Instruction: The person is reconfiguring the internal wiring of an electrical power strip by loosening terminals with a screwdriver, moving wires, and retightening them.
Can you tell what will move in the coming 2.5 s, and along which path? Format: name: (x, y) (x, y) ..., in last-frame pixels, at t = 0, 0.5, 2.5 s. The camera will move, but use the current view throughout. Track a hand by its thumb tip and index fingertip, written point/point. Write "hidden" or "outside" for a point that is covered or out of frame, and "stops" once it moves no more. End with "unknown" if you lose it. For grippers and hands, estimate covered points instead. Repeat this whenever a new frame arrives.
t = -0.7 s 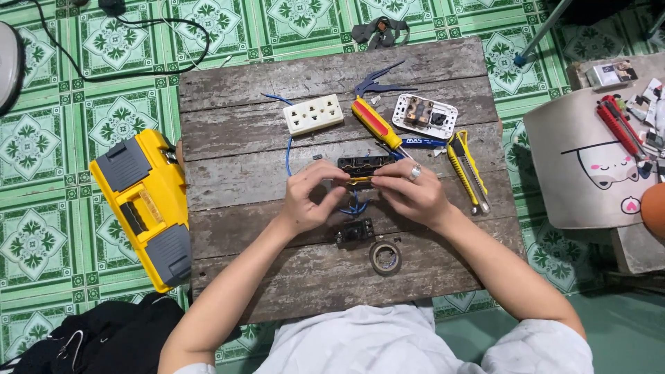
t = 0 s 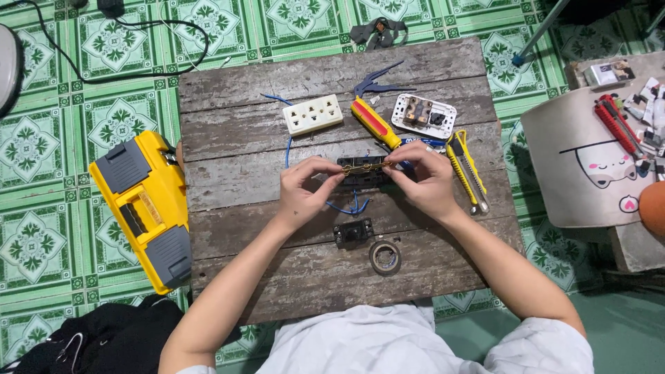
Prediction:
thin brass contact strip: (365, 166) (356, 168) (320, 188)
right hand: (384, 167)/(388, 161) (384, 175)/(390, 171) outside

